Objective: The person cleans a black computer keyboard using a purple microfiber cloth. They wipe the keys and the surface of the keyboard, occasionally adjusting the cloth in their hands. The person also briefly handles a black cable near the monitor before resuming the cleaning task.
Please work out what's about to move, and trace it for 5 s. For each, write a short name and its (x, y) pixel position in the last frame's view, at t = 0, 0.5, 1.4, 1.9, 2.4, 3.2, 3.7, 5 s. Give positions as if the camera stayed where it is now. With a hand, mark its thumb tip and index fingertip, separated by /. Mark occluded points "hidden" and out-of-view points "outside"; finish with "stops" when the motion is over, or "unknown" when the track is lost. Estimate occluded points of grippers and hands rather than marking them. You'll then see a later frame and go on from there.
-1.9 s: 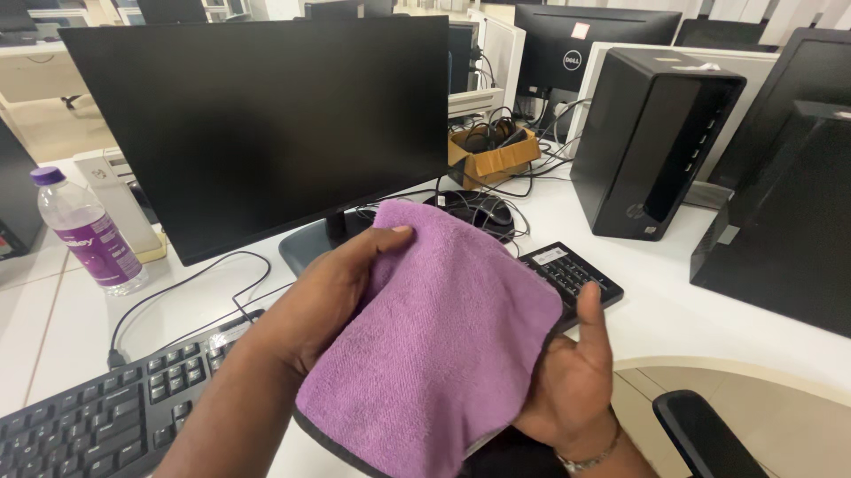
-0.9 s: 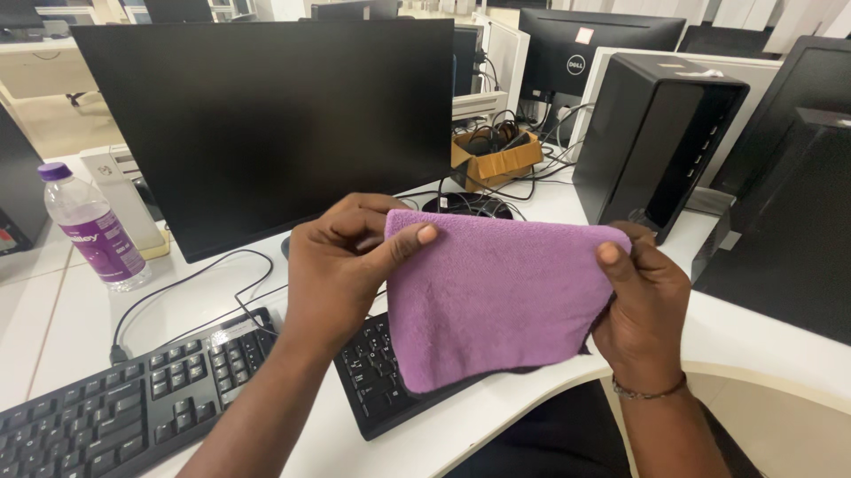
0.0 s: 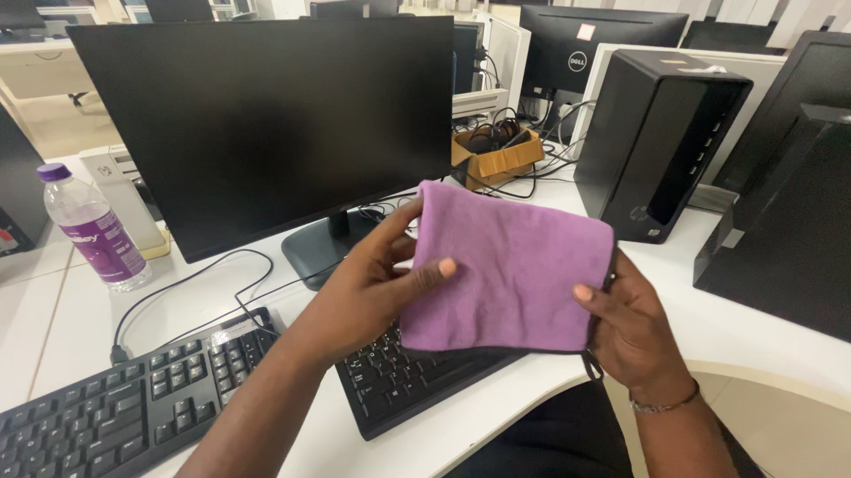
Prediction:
purple microfiber cloth: (509, 275) (509, 295) (500, 290) (518, 309) (514, 348) (549, 311) (539, 301) (527, 290)
left hand: (448, 268)/(436, 204) (422, 221)/(421, 239) (486, 345)/(442, 220) (496, 341)/(486, 271) (492, 314)/(490, 313) (418, 357)/(369, 304) (420, 452)/(387, 338) (412, 439)/(383, 336)
right hand: (577, 286)/(568, 241) (619, 253)/(598, 251) (505, 317)/(523, 256) (528, 318)/(521, 280) (503, 338)/(502, 295) (533, 321)/(545, 289) (532, 314)/(529, 286) (533, 296)/(520, 277)

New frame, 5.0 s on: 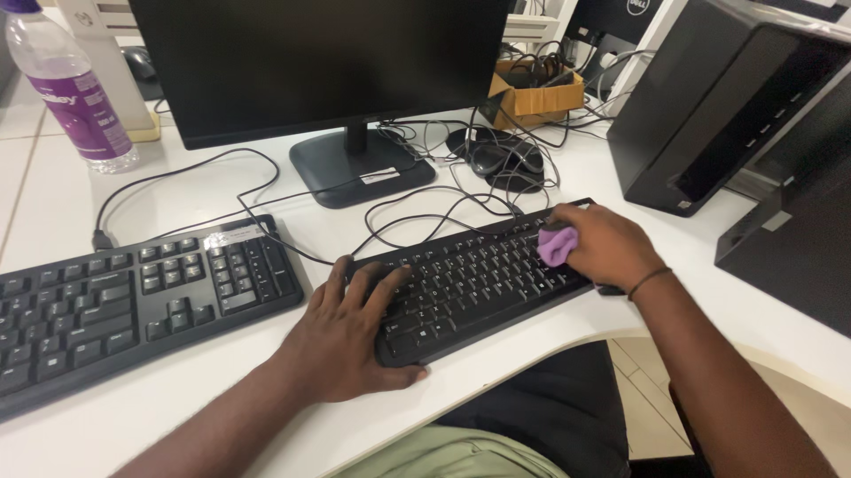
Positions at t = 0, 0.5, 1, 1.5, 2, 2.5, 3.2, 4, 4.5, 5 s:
purple microfiber cloth: (558, 244) (560, 241) (549, 227) (539, 228) (541, 215) (515, 218) (520, 220) (523, 222) (514, 219) (500, 216)
thin black cable: (412, 216) (412, 216) (412, 216) (412, 216) (412, 216) (412, 216) (412, 216) (431, 190) (400, 212) (400, 212)
left hand: (422, 379)/(400, 269) (417, 386)/(398, 258) (413, 385)/(394, 258) (412, 387)/(391, 259) (413, 387)/(390, 259) (412, 385)/(388, 259) (418, 379)/(395, 256) (440, 156)/(405, 157) (463, 374)/(422, 251) (427, 373)/(396, 259)
right hand: (565, 252)/(554, 229) (552, 247)/(550, 223) (552, 234)/(542, 211) (545, 234)/(537, 213) (548, 222)/(538, 194) (508, 226)/(504, 203) (525, 223)/(517, 198) (523, 226)/(520, 205) (511, 224)/(504, 199) (495, 216)/(487, 203)

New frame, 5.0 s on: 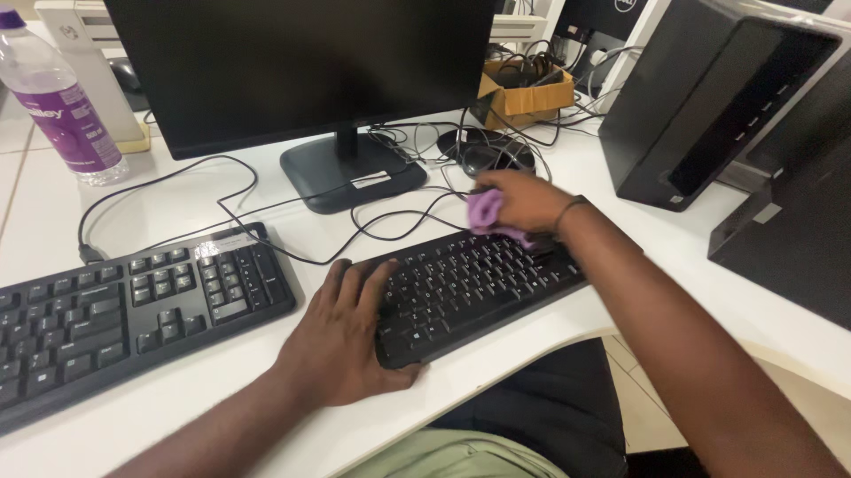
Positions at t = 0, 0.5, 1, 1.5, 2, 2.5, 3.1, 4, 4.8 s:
purple microfiber cloth: (488, 214) (477, 210) (415, 224) (411, 226) (357, 242) (433, 220) (358, 241) (384, 260) (374, 263)
left hand: (418, 373)/(385, 262) (407, 389)/(368, 271) (408, 375)/(364, 254) (404, 378)/(348, 258) (408, 377)/(338, 267) (407, 379)/(334, 281) (409, 378)/(334, 266) stops
right hand: (482, 214)/(475, 201) (469, 230)/(464, 198) (404, 243)/(400, 215) (404, 247)/(395, 211) (358, 249)/(340, 225) (429, 236)/(418, 204) (359, 250)/(344, 229) (403, 258)/(372, 250) (383, 251)/(357, 243)

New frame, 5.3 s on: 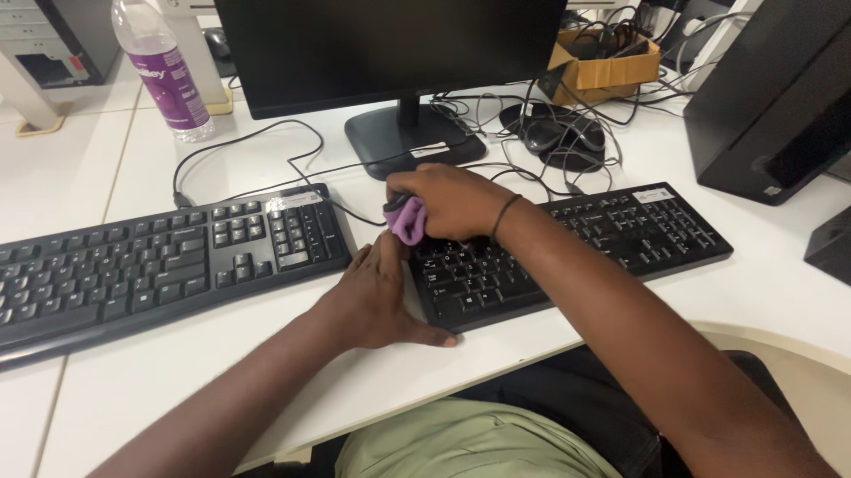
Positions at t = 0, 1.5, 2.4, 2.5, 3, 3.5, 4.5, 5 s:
purple microfiber cloth: (407, 219) (415, 249) (452, 329) (461, 335) (476, 333) (490, 320) (640, 267) (555, 286)
left hand: (453, 347)/(400, 223) (447, 342)/(413, 212) (437, 343)/(408, 218) stops
right hand: (426, 219)/(395, 203) (437, 252)/(400, 231) (469, 331)/(449, 298) (470, 341)/(458, 307) (473, 342)/(471, 307) (498, 328)/(487, 294) (612, 266)/(643, 241) (535, 298)/(550, 259)

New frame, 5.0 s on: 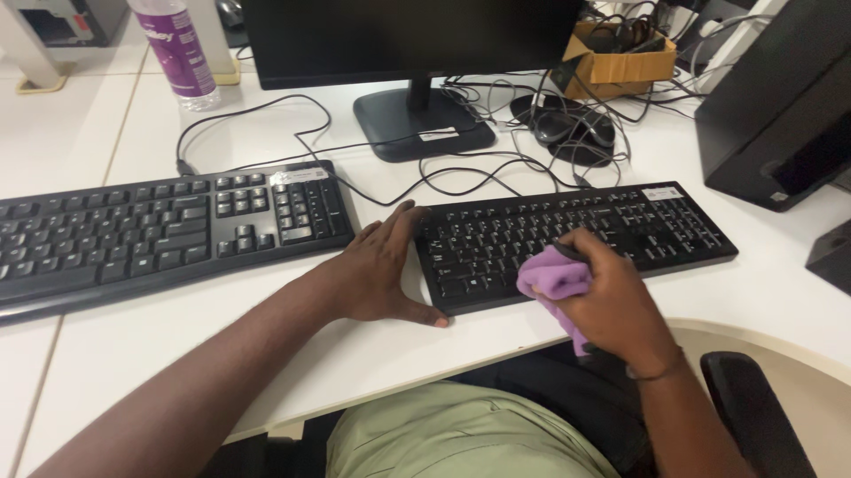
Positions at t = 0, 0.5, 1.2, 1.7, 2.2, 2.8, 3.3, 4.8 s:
purple microfiber cloth: (555, 280) (614, 285) (604, 287) (578, 280) (573, 278) (581, 273) (580, 269) (548, 275)
left hand: (443, 331)/(415, 208) (505, 298)/(477, 199) (513, 287)/(474, 207) (512, 286)/(474, 206) (511, 285)/(473, 205) (511, 284)/(471, 204) (509, 283)/(470, 203) (466, 206)/(442, 199)
right hand: (535, 291)/(551, 253) (590, 294)/(606, 264) (587, 289)/(601, 265) (558, 287)/(575, 261) (550, 290)/(567, 266) (565, 282)/(578, 256) (562, 280)/(572, 249) (528, 288)/(539, 260)

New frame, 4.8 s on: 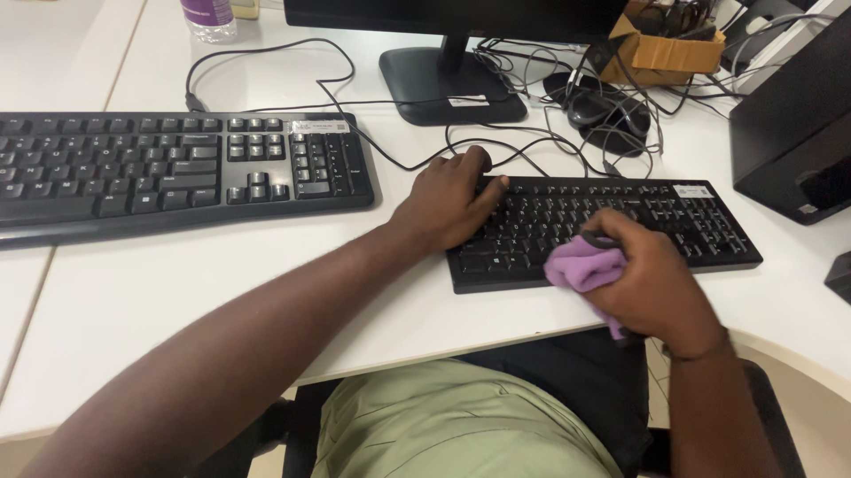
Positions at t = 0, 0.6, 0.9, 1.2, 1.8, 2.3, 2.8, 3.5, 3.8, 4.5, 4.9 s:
purple microfiber cloth: (585, 267) (593, 257) (607, 255) (549, 268) (549, 261) (475, 273) (529, 257) (540, 242) (481, 207) (481, 268) (519, 214)
left hand: (505, 182)/(478, 172) (504, 180)/(483, 172) (506, 183)/(482, 176) (504, 182)/(481, 175) (488, 151)/(475, 160) (486, 151)/(473, 162) (484, 149)/(472, 163) (467, 137)/(468, 153) (420, 111)/(448, 133) (450, 116)/(473, 142) (426, 105)/(461, 134)
right hand: (562, 277)/(577, 249) (579, 267)/(590, 229) (584, 262)/(597, 231) (531, 278)/(552, 249) (543, 271)/(546, 237) (485, 276)/(470, 243) (522, 268)/(521, 239) (525, 249)/(526, 212) (473, 214)/(479, 187) (482, 275)/(484, 237) (490, 204)/(510, 168)

